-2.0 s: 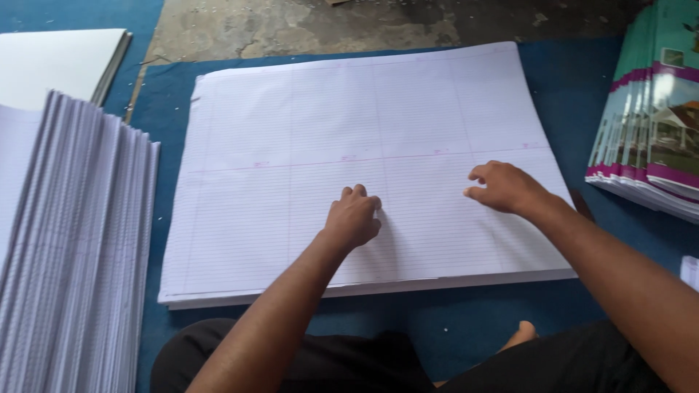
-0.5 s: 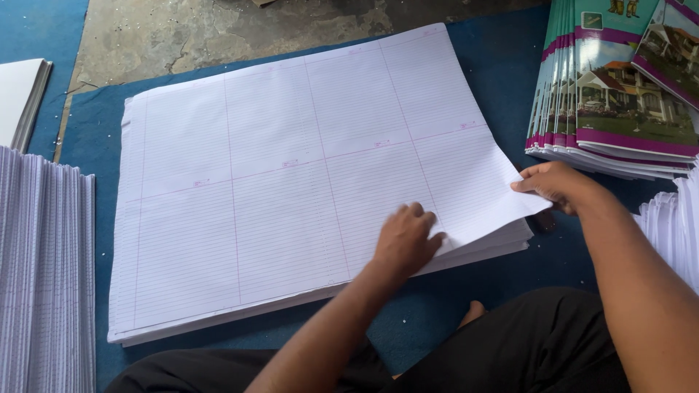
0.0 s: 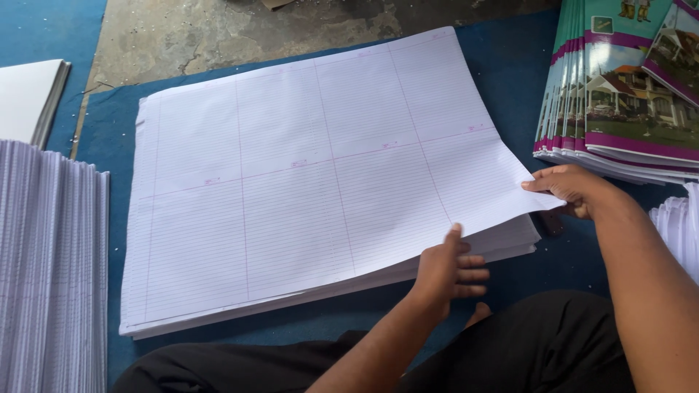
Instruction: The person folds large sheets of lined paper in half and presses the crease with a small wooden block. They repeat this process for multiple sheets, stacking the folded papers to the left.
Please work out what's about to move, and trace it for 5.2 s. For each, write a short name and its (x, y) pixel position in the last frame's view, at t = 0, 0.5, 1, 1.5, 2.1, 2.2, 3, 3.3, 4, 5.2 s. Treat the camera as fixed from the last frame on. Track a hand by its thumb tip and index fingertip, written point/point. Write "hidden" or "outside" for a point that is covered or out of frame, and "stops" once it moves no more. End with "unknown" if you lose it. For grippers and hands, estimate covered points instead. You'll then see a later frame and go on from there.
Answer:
left hand: (457, 230)/(466, 247) (331, 259)/(341, 262) (211, 262)/(219, 269) (122, 282)/(124, 286) (125, 296)/(121, 297) (125, 296)/(123, 298) (127, 296)/(122, 301) (128, 295)/(125, 299) (128, 297)/(124, 300) (133, 283)/(131, 284)
right hand: (525, 186)/(526, 187) (523, 194)/(527, 194) (524, 193)/(530, 192) (529, 191)/(532, 194) (523, 189)/(530, 190) (522, 188)/(529, 189) (527, 198)/(534, 199) stops

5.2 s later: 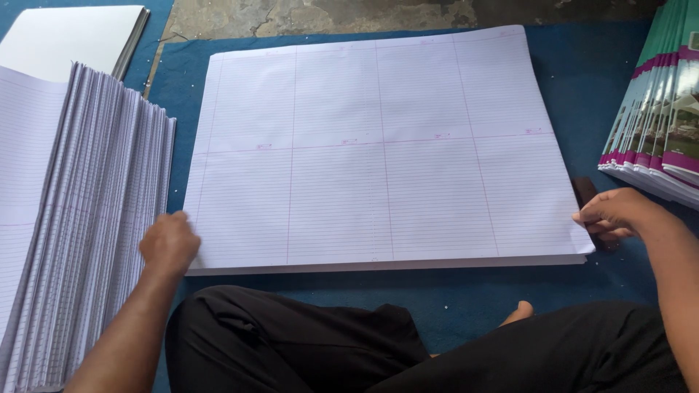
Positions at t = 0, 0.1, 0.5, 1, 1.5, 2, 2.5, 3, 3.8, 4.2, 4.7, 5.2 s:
bunch of large lined paper sheets: (378, 143) (376, 144) (375, 146) (372, 145) (368, 145) (371, 146) (370, 145) (369, 146) (371, 146) (374, 144) (363, 146) (371, 144)
left hand: (188, 235)/(185, 235) (210, 219)/(209, 220) (308, 197)/(309, 191) (420, 211)/(426, 201) (537, 266)/(542, 239) (545, 262)/(552, 245) (548, 262)/(553, 243) (558, 255)/(552, 237) (558, 226)/(552, 230) (568, 235)/(556, 233) (544, 203)/(543, 192) (496, 154)/(498, 163)
right hand: (575, 216)/(583, 216) (574, 218)/(582, 217) (572, 218)/(579, 218) (567, 218)/(574, 217) (563, 218)/(570, 217) (568, 218)/(574, 217) (567, 215)/(572, 217) (566, 214)/(570, 214) (583, 193)/(586, 213) (568, 209)/(579, 237) (574, 240)/(581, 255) (535, 232)/(550, 245)

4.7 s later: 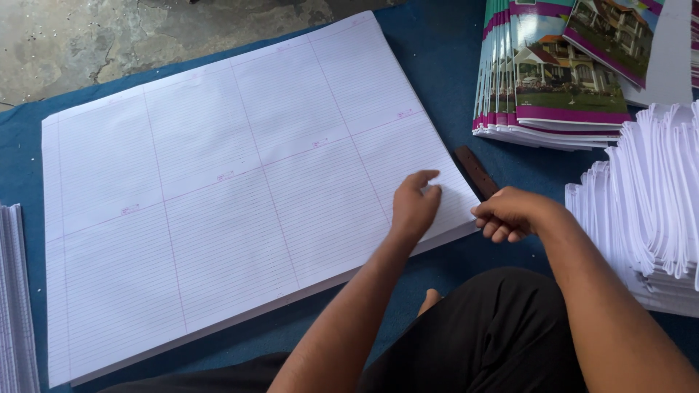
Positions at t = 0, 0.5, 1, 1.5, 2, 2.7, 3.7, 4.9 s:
left hand: (436, 186)/(434, 174) (382, 149)/(393, 154) (350, 131)/(371, 135) (336, 118)/(361, 122) (333, 103)/(354, 109) (372, 97)/(354, 101) (387, 104)/(372, 106) (384, 105)/(374, 103)
right hand: (473, 212)/(482, 224) (433, 218)/(449, 226) (445, 230)/(454, 232) (451, 227)/(462, 229) (446, 227)/(460, 225) stops

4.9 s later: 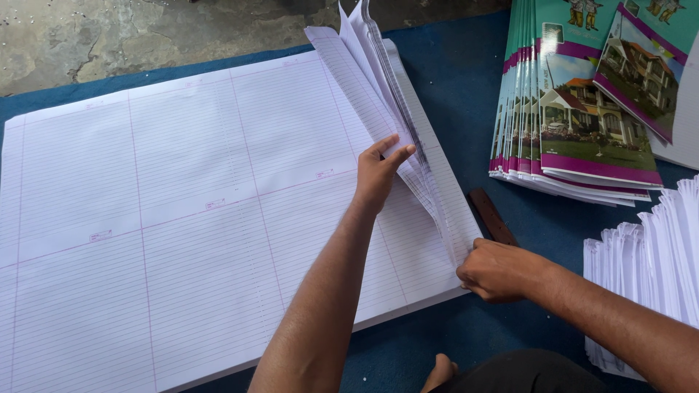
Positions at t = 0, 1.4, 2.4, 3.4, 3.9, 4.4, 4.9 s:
left hand: (412, 147)/(397, 139) (408, 147)/(396, 139) (408, 147)/(400, 139) (403, 143)/(401, 155) (404, 144)/(390, 142) (404, 137)/(402, 138) (408, 162)/(385, 128)

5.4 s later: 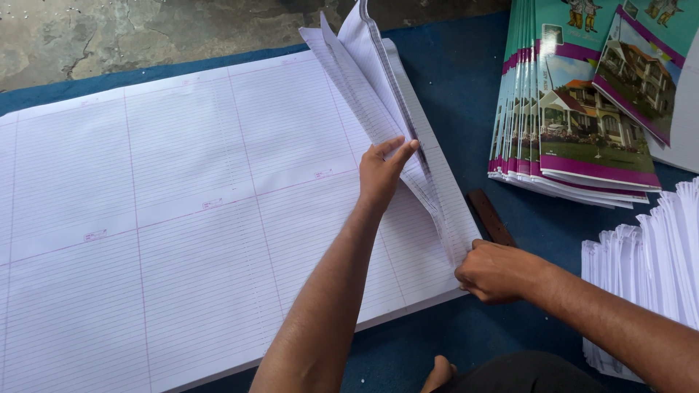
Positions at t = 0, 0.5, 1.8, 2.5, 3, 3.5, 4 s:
bunch of large lined paper sheets: (241, 200) (242, 201) (261, 193) (265, 205) (271, 199) (276, 197) (276, 188)
left hand: (416, 143)/(402, 142) (406, 148)/(407, 157) (457, 212)/(470, 221) (336, 313)/(349, 310) (154, 341)/(173, 330) outside outside
right hand: (462, 291)/(476, 288) (465, 292)/(483, 292) (467, 201)/(465, 180) (466, 210)/(467, 191) (468, 207)/(473, 188) (475, 205)/(479, 187) (464, 163)/(482, 146)

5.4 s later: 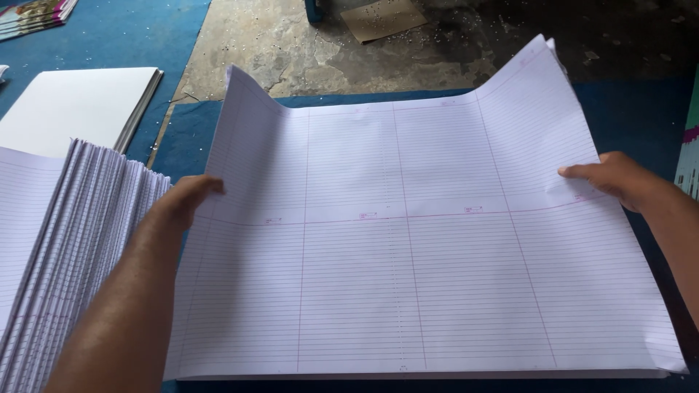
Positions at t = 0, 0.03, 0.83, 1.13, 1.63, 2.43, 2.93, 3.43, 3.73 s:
bunch of large lined paper sheets: (404, 217) (405, 217) (408, 147) (415, 80) (405, 84) (405, 126) (420, 207) (411, 222) (410, 222)
left hand: (224, 188)/(219, 189) (227, 185)/(220, 187) (166, 100)/(179, 116) (110, 72)/(131, 78) (123, 133)/(135, 156) (72, 64)/(84, 83) (175, 137)/(174, 147) (217, 174)/(210, 180) (218, 181)/(196, 182)
right hand: (565, 176)/(586, 174) (564, 174)/(584, 174) (646, 86)/(652, 109) outside (695, 74)/(693, 80) outside (635, 105)/(670, 105) (591, 155)/(609, 156) (594, 167)/(606, 162)

